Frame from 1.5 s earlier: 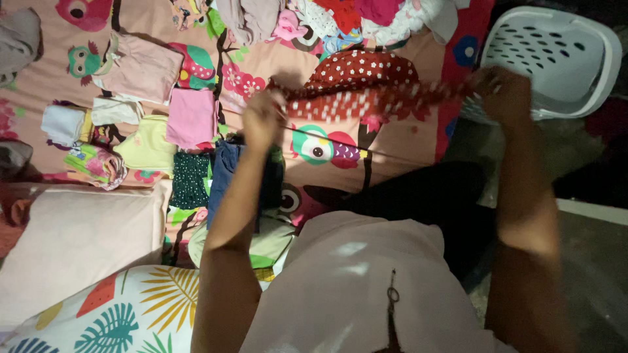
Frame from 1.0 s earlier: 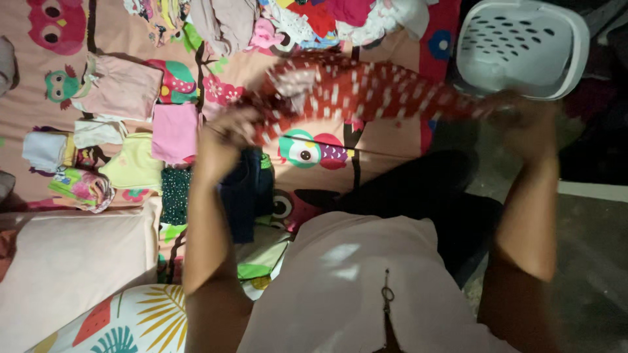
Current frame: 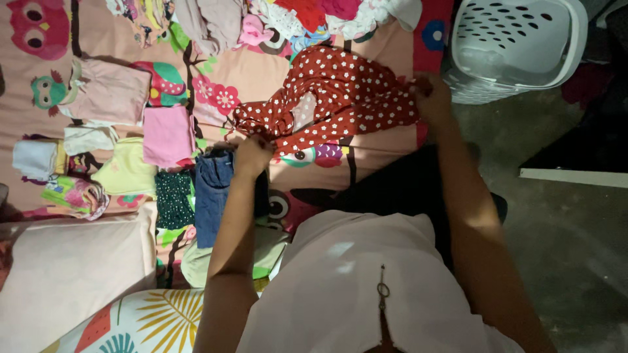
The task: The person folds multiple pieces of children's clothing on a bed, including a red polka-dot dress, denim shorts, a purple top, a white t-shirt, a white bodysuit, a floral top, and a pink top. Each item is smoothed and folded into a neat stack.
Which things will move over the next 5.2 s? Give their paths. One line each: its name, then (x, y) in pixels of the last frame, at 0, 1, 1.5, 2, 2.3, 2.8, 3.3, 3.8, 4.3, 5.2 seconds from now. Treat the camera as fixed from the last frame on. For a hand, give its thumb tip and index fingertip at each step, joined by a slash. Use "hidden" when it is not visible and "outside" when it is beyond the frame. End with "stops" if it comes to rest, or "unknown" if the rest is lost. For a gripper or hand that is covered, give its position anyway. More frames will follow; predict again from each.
red polka-dot dress: (332, 101) (330, 112) (332, 102) (341, 96) (337, 98) (340, 103) (344, 105) (332, 107) (349, 101) (339, 98)
left hand: (271, 143)/(265, 142) (325, 77)/(328, 67) (303, 68)/(309, 57) (268, 110)/(264, 94) (246, 110)/(245, 101) (250, 132)/(257, 126) (328, 129)/(319, 106) (287, 129)/(265, 111) (355, 127)/(346, 103) (258, 113)/(251, 102)
right hand: (411, 92)/(415, 78) (340, 92)/(342, 65) (353, 49)/(358, 45) outside (393, 16)/(396, 9) (418, 81)/(411, 73) (337, 100)/(337, 79) (394, 82)/(414, 70) (426, 73)/(435, 72) (399, 81)/(404, 78)

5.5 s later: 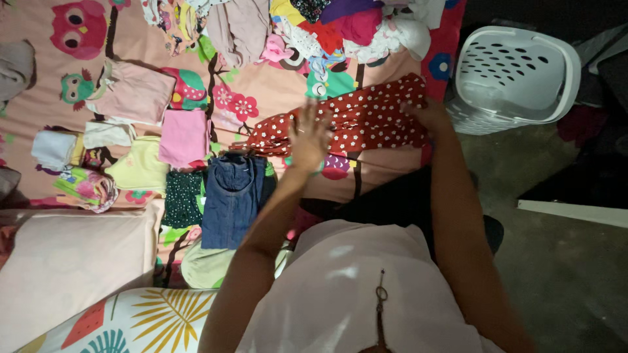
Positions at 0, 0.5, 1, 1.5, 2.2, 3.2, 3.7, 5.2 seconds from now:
red polka-dot dress: (345, 121) (300, 131) (280, 132) (276, 136) (330, 103) (362, 84) (339, 143) (203, 144)
left hand: (325, 130)/(318, 107) (310, 121)/(320, 112) (256, 137)/(246, 124) (263, 151)/(257, 137) (317, 106)/(316, 72) (323, 85)/(316, 71) (318, 187)/(318, 178) (199, 163)/(195, 147)
right hand: (403, 107)/(408, 103) (338, 127)/(340, 105) (350, 130)/(350, 125) (311, 135)/(315, 130) (339, 96)/(330, 60) (390, 67)/(380, 50) (369, 191)/(363, 182) (357, 130)/(361, 113)

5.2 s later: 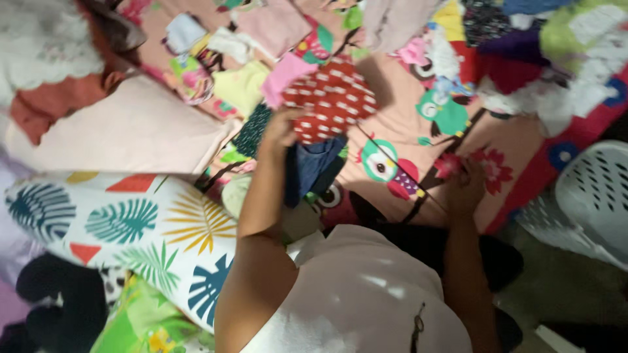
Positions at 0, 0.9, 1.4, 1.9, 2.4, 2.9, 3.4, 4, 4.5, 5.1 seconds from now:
red polka-dot dress: (329, 100) (257, 128) (271, 131) stops
denim dress with purple top: (535, 6) (535, 6) (535, 6) outside (473, 160) (429, 177) (446, 173) (475, 162) (447, 164) (450, 163)
left hand: (308, 113)/(311, 97) (266, 112)/(243, 99) (479, 35)/(495, 12) outside (473, 140)/(507, 101) (452, 190)/(460, 177) (440, 138)/(452, 133) (397, 153)/(420, 151) (423, 106)/(405, 102) (417, 85)/(405, 97)
right hand: (455, 172)/(469, 160) (463, 176)/(469, 163) (463, 180)/(472, 169) (487, 174)/(512, 165) (528, 169)/(539, 162) (460, 194)/(476, 180) (485, 202)/(500, 188) (486, 259)/(482, 241) (507, 177)/(532, 179) (518, 181)/(541, 184)

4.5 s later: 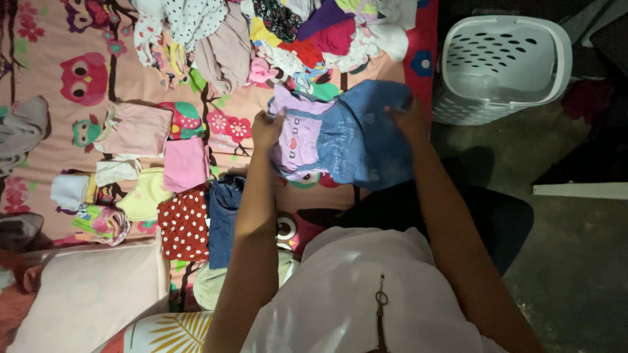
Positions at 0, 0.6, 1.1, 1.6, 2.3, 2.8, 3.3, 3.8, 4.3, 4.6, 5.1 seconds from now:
denim dress with purple top: (341, 134) (343, 132) (323, 55) (329, 118) (327, 117) (328, 118) (326, 119) (326, 120) (329, 134) stops
left hand: (284, 111)/(271, 118) (266, 101)/(267, 115) (206, 67)/(211, 72) (257, 136)/(253, 138) (250, 131)/(246, 127) (293, 136)/(290, 117) (284, 124)/(281, 114) (258, 98)/(262, 93) (262, 144)/(260, 136) (296, 121)/(304, 106) (269, 138)/(270, 126)
right hand: (387, 109)/(405, 95) (396, 105)/(414, 93) (428, 57)/(441, 39) (397, 141)/(402, 109) (390, 120)/(398, 113) (338, 144)/(334, 125) (364, 116)/(365, 111) (378, 91)/(380, 78) (396, 138)/(392, 137) (395, 139)/(391, 137) (400, 142)/(395, 137)

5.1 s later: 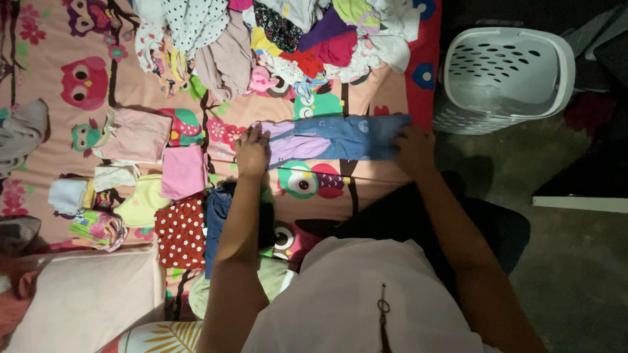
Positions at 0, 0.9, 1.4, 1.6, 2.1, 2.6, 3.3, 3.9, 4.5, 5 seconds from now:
denim dress with purple top: (332, 138) (326, 139) (328, 139) (329, 138) (331, 138) (299, 137) (295, 139) (285, 139) (299, 161) (209, 200)
left hand: (268, 145)/(269, 133) (339, 144)/(326, 123) (357, 151)/(346, 128) (351, 149)/(334, 126) (372, 164)/(347, 133) (314, 142)/(315, 138) (286, 143)/(273, 125) (294, 134)/(304, 133) (296, 172)/(301, 163) (189, 205)/(200, 197)
right hand: (398, 149)/(393, 144) (377, 131)/(384, 110) (392, 135)/(413, 123) (393, 137)/(405, 137) (377, 124)/(381, 119) (327, 142)/(323, 126) (317, 157)/(311, 138) (303, 151)/(306, 136) (315, 198)/(297, 193) (349, 158)/(349, 150)

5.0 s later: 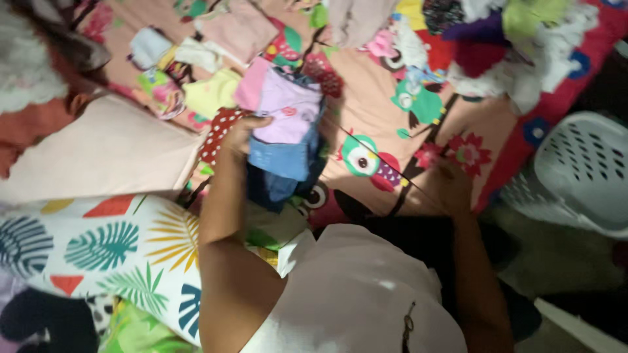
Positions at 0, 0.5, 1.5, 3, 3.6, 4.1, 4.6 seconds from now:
denim dress with purple top: (285, 126) (224, 136) (232, 135) stops
white t-shirt with pink letters: hidden hidden hidden (447, 154) (422, 145) (427, 146) (434, 153)
left hand: (270, 120)/(280, 118) (217, 138)/(215, 137) (271, 84)/(252, 73) (451, 130)/(459, 121) (373, 111)/(369, 99) (377, 121)/(362, 102) (388, 154)/(402, 124)
right hand: (433, 169)/(437, 162) (430, 172)/(433, 167) (435, 176)/(436, 169) (453, 142)/(457, 125) (470, 164)/(491, 155) (482, 168)/(505, 156) (480, 170)/(504, 160)

